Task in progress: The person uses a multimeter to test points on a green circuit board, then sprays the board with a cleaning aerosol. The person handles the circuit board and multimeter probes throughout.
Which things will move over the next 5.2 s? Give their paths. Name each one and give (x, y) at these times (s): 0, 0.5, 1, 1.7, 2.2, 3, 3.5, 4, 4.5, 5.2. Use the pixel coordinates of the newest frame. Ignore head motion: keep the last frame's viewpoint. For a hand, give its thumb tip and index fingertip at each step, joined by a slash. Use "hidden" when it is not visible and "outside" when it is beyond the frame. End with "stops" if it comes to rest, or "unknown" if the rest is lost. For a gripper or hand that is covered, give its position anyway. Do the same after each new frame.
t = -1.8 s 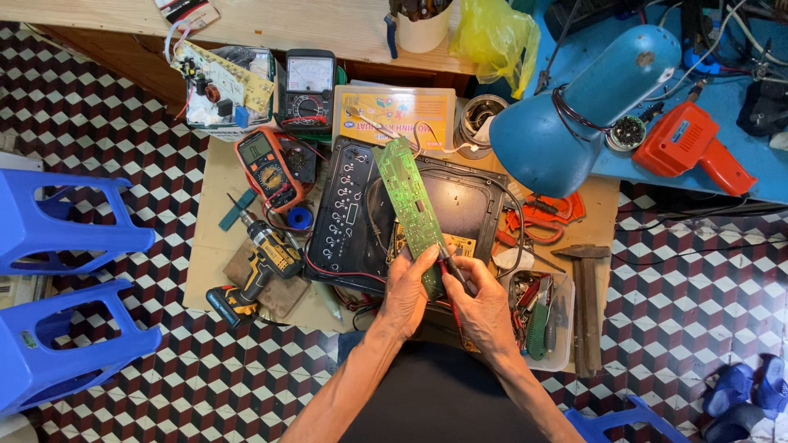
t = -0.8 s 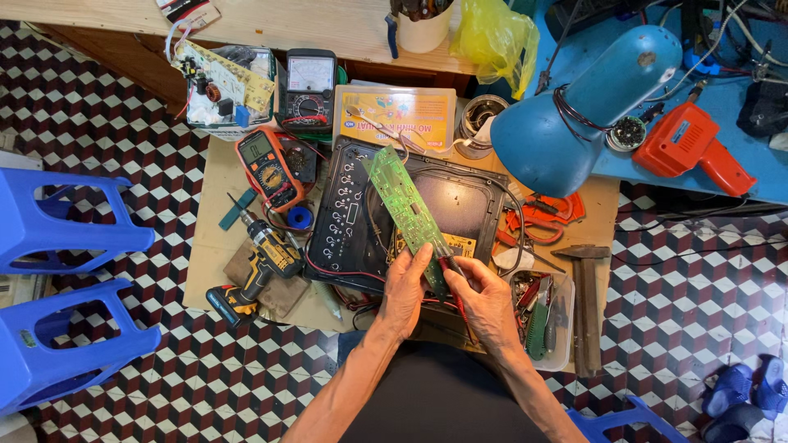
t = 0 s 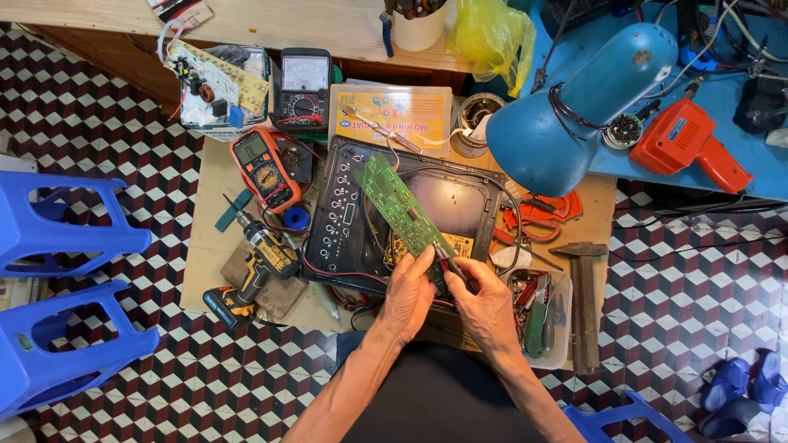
long green circuit board: (408, 221) (405, 220) (404, 217) (405, 215) (404, 215) (402, 217) (400, 225) (400, 219) (437, 201) (446, 176)
red multimeter probe: (451, 278) (448, 277) (447, 277) (445, 283) (443, 284) (439, 288) (429, 293) (422, 282) (442, 282) (448, 251)
black multimeter probe: (459, 272) (460, 274) (459, 273) (459, 267) (456, 263) (453, 265) (456, 268) (499, 266) (598, 352) (503, 230)
left hand: (427, 250)/(439, 244) (433, 250)/(440, 241) (434, 247)/(440, 239) (431, 248)/(433, 238) (431, 250)/(437, 240) (429, 251)/(436, 245) (416, 259)/(422, 248) (415, 246)/(421, 235) (448, 242)/(453, 231) (454, 212)/(461, 205)
right hand: (448, 274)/(450, 261) (447, 276)/(449, 262) (446, 276)/(448, 263) (455, 271)/(456, 258) (451, 270)/(449, 245) (451, 270)/(447, 250) (448, 274)/(441, 257) (523, 273)/(513, 248) (586, 337)/(592, 327) (487, 225)/(491, 216)

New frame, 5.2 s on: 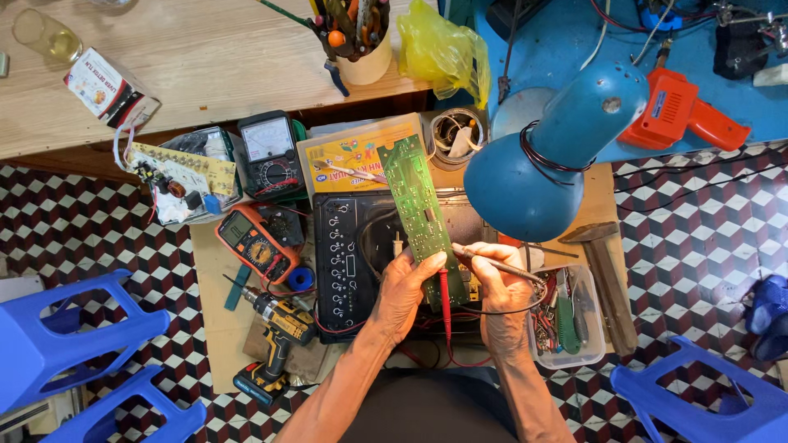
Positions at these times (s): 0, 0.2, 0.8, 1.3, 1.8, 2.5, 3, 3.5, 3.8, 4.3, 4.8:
long green circuit board: (422, 220) (422, 216) (422, 214) (420, 215) (419, 227) (409, 230) (397, 238) (395, 275) (398, 278) (401, 301) (396, 278)
red multimeter probe: (446, 298) (445, 295) (445, 293) (442, 295) (446, 302) (441, 301) (455, 300) (463, 282) (477, 324) (498, 344) (495, 346)
black multimeter probe: (495, 262) (495, 259) (493, 257) (490, 257) (484, 265) (508, 284) (466, 316) (475, 293) (491, 338) (510, 369) (507, 374)
left hand: (440, 258)/(445, 244) (439, 254)/(443, 240) (439, 252)/(441, 240) (437, 253)/(441, 241) (433, 261)/(438, 249) (424, 260)/(430, 252) (407, 259)/(415, 254) (398, 309)/(408, 301) (401, 306)/(415, 298) (403, 320)/(417, 314) (400, 296)/(401, 297)
right hand: (477, 261)/(478, 251) (476, 256)/(477, 247) (470, 254)/(472, 246) (468, 254)/(469, 246) (464, 261)/(466, 252) (492, 272)/(478, 270) (458, 320)/(463, 296) (462, 298)/(466, 283) (477, 341)/(484, 323) (488, 361)/(498, 346) (483, 366)/(494, 354)

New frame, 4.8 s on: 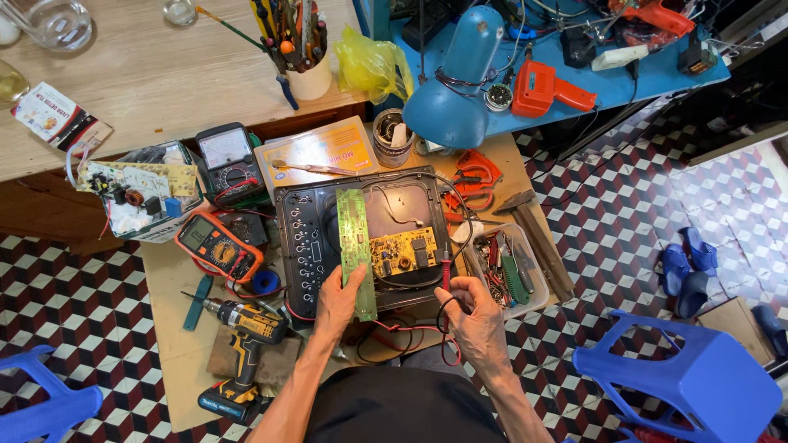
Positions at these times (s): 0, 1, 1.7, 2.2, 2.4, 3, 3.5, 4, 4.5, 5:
long green circuit board: (357, 255) (347, 240) (347, 240) (347, 240) (347, 240) (347, 240) (347, 240) (347, 249) (355, 257) (417, 245)
red multimeter probe: (446, 278) (423, 277) (422, 275) (332, 298) (327, 308) (352, 301) (298, 263) (271, 395) (274, 413) (320, 277)
black multimeter probe: (459, 298) (438, 297) (436, 293) (467, 295) (440, 300) (377, 339) (431, 290) (432, 277) (433, 265) (434, 254)
left hand: (362, 267)/(364, 273) (420, 256)/(428, 248) (416, 253)/(422, 242) (325, 266)/(333, 261) (315, 270)/(319, 272) (333, 295)/(334, 269) (304, 257)/(318, 256) (293, 363)/(279, 346) (284, 387)/(284, 366) (339, 268)/(335, 256)
right hand: (439, 294)/(447, 288) (429, 292)/(414, 283) (419, 289)/(418, 284) (469, 277)/(461, 282) (422, 275)/(426, 306) (357, 320)/(365, 338) (427, 293)/(422, 269) (363, 243)/(356, 241) (348, 234)/(345, 230) (425, 254)/(428, 255)

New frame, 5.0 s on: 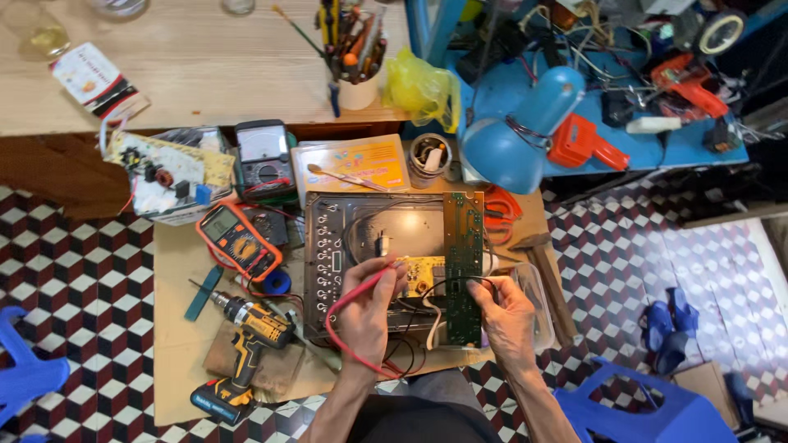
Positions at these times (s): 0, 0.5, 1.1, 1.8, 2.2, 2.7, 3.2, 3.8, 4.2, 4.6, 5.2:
long green circuit board: (464, 268) (480, 259) (473, 250) (459, 233) stops
red multimeter probe: (366, 284) (422, 242) (417, 250) (401, 253) (400, 246) (400, 251) stops
black multimeter probe: (481, 282) (505, 265) (491, 256) (507, 254) (475, 240) (466, 244) stops
left hand: (387, 278)/(383, 265) (438, 232)/(441, 234) (437, 237)/(431, 240) (424, 239)/(421, 243) (429, 239)/(424, 240) (426, 241)/(423, 243) stops
right hand: (473, 280)/(474, 281) (488, 266)/(490, 273) (475, 259)/(474, 262) (512, 249)/(505, 245) (461, 239)/(459, 235) (454, 242)/(451, 239) stops

